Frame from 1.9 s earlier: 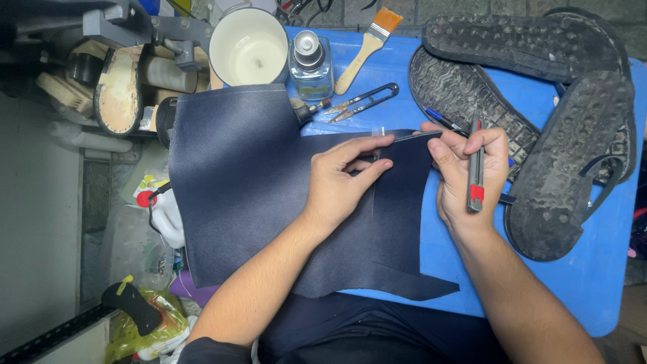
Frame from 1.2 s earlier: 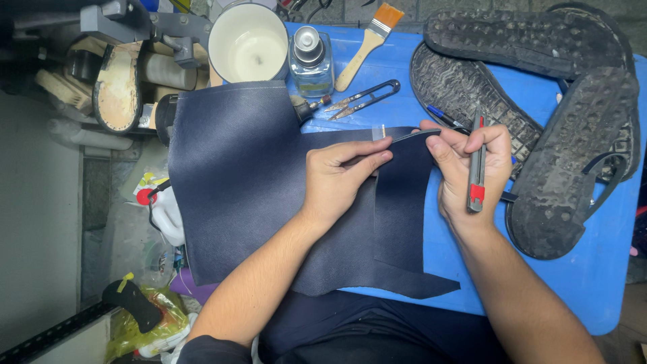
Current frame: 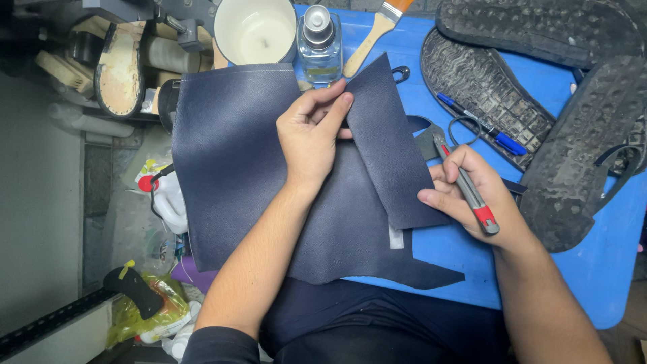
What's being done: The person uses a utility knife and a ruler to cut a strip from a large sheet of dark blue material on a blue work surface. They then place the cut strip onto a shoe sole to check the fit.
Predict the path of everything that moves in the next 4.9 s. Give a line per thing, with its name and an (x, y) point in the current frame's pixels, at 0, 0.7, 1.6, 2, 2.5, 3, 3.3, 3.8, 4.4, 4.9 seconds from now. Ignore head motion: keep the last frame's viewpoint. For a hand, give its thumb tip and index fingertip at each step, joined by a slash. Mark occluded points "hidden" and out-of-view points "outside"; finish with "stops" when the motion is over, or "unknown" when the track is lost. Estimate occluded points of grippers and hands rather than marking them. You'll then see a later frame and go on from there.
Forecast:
grey and red utility knife: (466, 186) (488, 179) (554, 178) (553, 174) (547, 184) (491, 232) (494, 227) (496, 226) (499, 221) (493, 215)
dark blue leather strip: (392, 149) (392, 146) (427, 156) (430, 156) (417, 167) (393, 191) (393, 189) (396, 187) (396, 186) (391, 185)
dark blue leather strip: hidden hidden (428, 140) (430, 139) (414, 155) (393, 191) (393, 189) (396, 187) (396, 186) (391, 185)
left hand: (347, 96)/(345, 83) (343, 99)/(339, 89) (351, 159)/(353, 148) (351, 160)/(352, 150) (332, 165)/(337, 154) (330, 203)/(323, 187) (333, 201)/(326, 188) (331, 199)/(327, 186) (330, 197)/(328, 185) (324, 197)/(325, 190)
right hand: (424, 197)/(450, 182) (445, 178)/(472, 165) (500, 160)/(548, 172) (496, 162)/(544, 167) (481, 174)/(531, 181) (453, 226)/(482, 228) (451, 219)/(483, 224) (455, 216)/(484, 222) (460, 209)/(487, 218) (452, 207)/(481, 210)

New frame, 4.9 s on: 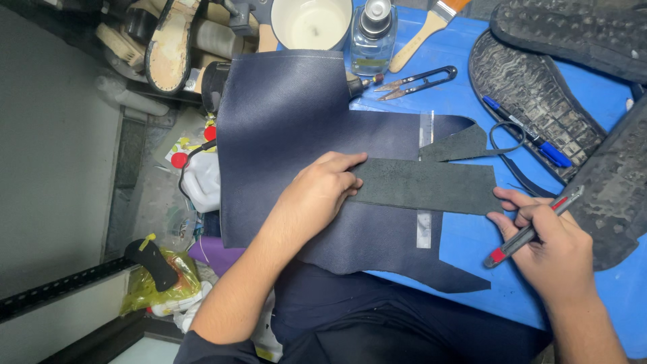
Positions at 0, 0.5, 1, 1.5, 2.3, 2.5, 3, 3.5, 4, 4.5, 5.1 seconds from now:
grey and red utility knife: (534, 227) (532, 206) (555, 218) (570, 223) (563, 221) (559, 221) (546, 215) (550, 218) (560, 219) (571, 215) (560, 219)
dark blue leather strip: (427, 186) (435, 185) (436, 186) (442, 192) (438, 191) (435, 192) (422, 193) (427, 192) (440, 182) (435, 190) (429, 188)
dark blue leather strip: (427, 186) (436, 185) (438, 187) (442, 192) (438, 191) (435, 192) (424, 193) (429, 192) (443, 179) hidden hidden
left hand: (357, 191)/(358, 183) (390, 186)/(370, 171) (374, 188)/(374, 173) (374, 189)/(378, 172) (373, 181)/(375, 171) (371, 183)/(370, 169) (364, 177)/(362, 163) (366, 179)/(368, 157) (361, 187)/(370, 162) (370, 168)/(367, 169) (368, 165)/(355, 138)
right hand: (488, 215)/(521, 221) (488, 200)/(524, 202) (508, 202)/(548, 198) (522, 206)/(556, 210) (523, 203)/(552, 208) (518, 204)/(548, 208) (497, 212)/(530, 208) (506, 209)/(543, 205) (505, 220)/(552, 207) (518, 196)/(559, 207) (507, 202)/(547, 211)

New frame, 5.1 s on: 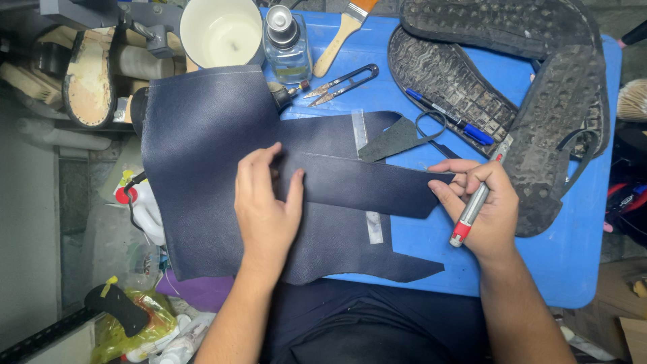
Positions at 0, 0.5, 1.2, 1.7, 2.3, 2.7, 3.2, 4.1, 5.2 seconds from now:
grey and red utility knife: (480, 192) (473, 201) (444, 220) (550, 201) (511, 252) (495, 243) (468, 244) stops
dark blue leather strip: (362, 185) (364, 195) (345, 201) (379, 190) (389, 178) (390, 167) stops
dark blue leather strip: hidden (383, 177) (389, 196) (481, 148) (510, 163) stops
left hand: (297, 174)/(278, 149) (382, 204)/(378, 176) (370, 220)/(376, 217) (391, 215)/(405, 206) (420, 223)/(416, 196) (422, 212)/(413, 188) (417, 217)/(420, 196) (418, 216)/(418, 199) (410, 223)/(422, 197)
right hand: (435, 185)/(467, 187) (427, 204)/(460, 200) (405, 218)/(431, 217) (502, 188)/(534, 197) (489, 231)/(464, 202) (471, 222)/(454, 207) (445, 230)/(451, 217) (440, 235)/(444, 224) (442, 235)/(451, 222)

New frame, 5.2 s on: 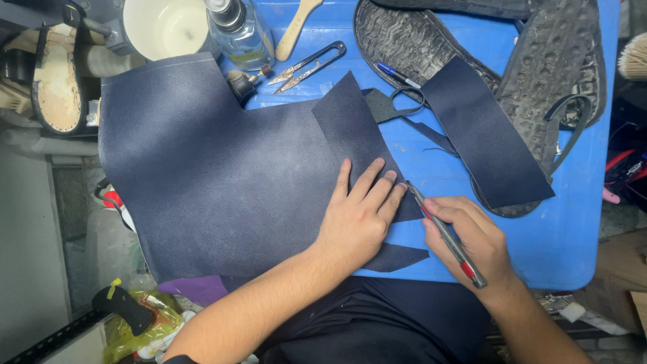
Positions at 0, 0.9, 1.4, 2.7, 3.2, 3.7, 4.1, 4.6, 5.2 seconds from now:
grey and red utility knife: (446, 235) (449, 237) (447, 240) hidden hidden (476, 229) stops
dark blue leather strip: (365, 150) (365, 150) (365, 150) (380, 172) (345, 171) (382, 155) (391, 135) (364, 121) (313, 123)
dark blue leather strip: (487, 134) (487, 134) (487, 134) (487, 134) (487, 134) (487, 134) (487, 134) (542, 122) (540, 127)
large dark blue leather sheet: (221, 170) (221, 170) (221, 170) (246, 207) (68, 297) outside outside (8, 326) (57, 326)
dark leather offcut with thin tail: (380, 105) (380, 105) (380, 105) (380, 105) (156, 244) hidden hidden hidden hidden
left hand: (390, 211)/(401, 183) (388, 212)/(401, 184) (400, 209)/(400, 184) (162, 228)/(142, 212) outside outside (146, 240)/(137, 220) (362, 97)/(359, 62) (302, 73)/(298, 47)
right hand: (423, 222)/(429, 209) (428, 225)/(435, 213) (424, 228)/(427, 215) (399, 211)/(393, 178) (364, 210)/(364, 167) (383, 161)/(394, 136) (416, 152)/(413, 124) (471, 116)/(490, 87) (478, 140)/(512, 66)

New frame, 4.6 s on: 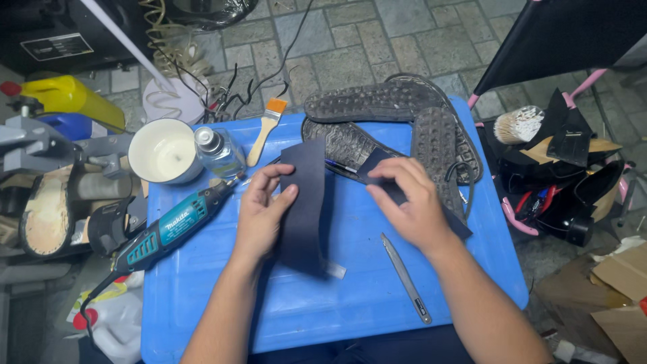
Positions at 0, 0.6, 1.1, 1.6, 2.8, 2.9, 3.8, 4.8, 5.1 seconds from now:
dark blue leather strip: (303, 207) (265, 212) (266, 212) (286, 216) (334, 208) (338, 213) (379, 223) (371, 226) (371, 226)
dark blue leather strip: (414, 192) (409, 198) (392, 222) (243, 222) stops
black dimpled shoe sole: (437, 162) (437, 162) (437, 162) (435, 191) (336, 184) (334, 186) (333, 172) stops
left hand: (296, 191)/(291, 169) (251, 180)/(247, 165) (241, 184)/(242, 165) (280, 196)/(276, 163) (320, 214)/(318, 186) (320, 214)/(311, 198) (320, 211)/(302, 196) (338, 229)/(303, 200) (339, 229)/(303, 199)
right hand: (369, 194)/(374, 175) (382, 209)/(385, 162) (372, 191)/(378, 170) (383, 154)/(398, 135) (345, 203)/(342, 178) (341, 217)/(338, 194) (362, 211)/(359, 196) (353, 223)/(341, 198) (353, 227)/(337, 198)

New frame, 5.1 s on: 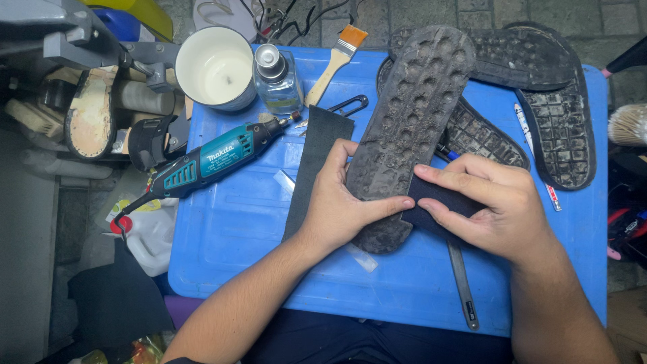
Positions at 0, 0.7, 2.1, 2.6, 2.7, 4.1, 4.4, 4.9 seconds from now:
dark blue leather strip: (445, 207) (441, 211) (421, 143) (401, 154) (403, 154) (413, 151) (412, 148) (418, 149)
black dimpled shoe sole: (408, 139) (407, 146) (325, 166) (325, 153) (322, 150) (326, 143) stops
left hand: (410, 203)/(374, 160) (402, 207)/(380, 156) (390, 208)/(381, 181) (380, 198)/(364, 163) (378, 194)/(361, 161) (376, 167)/(345, 146) (372, 164)/(340, 142) (376, 167)/(337, 139)
right hand: (427, 205)/(420, 167) (424, 218)/(428, 179) (400, 207)/(414, 193) (397, 204)/(413, 186) (397, 205)/(419, 186) (401, 193)/(415, 199) (413, 190)/(431, 174) (411, 189)/(423, 186)

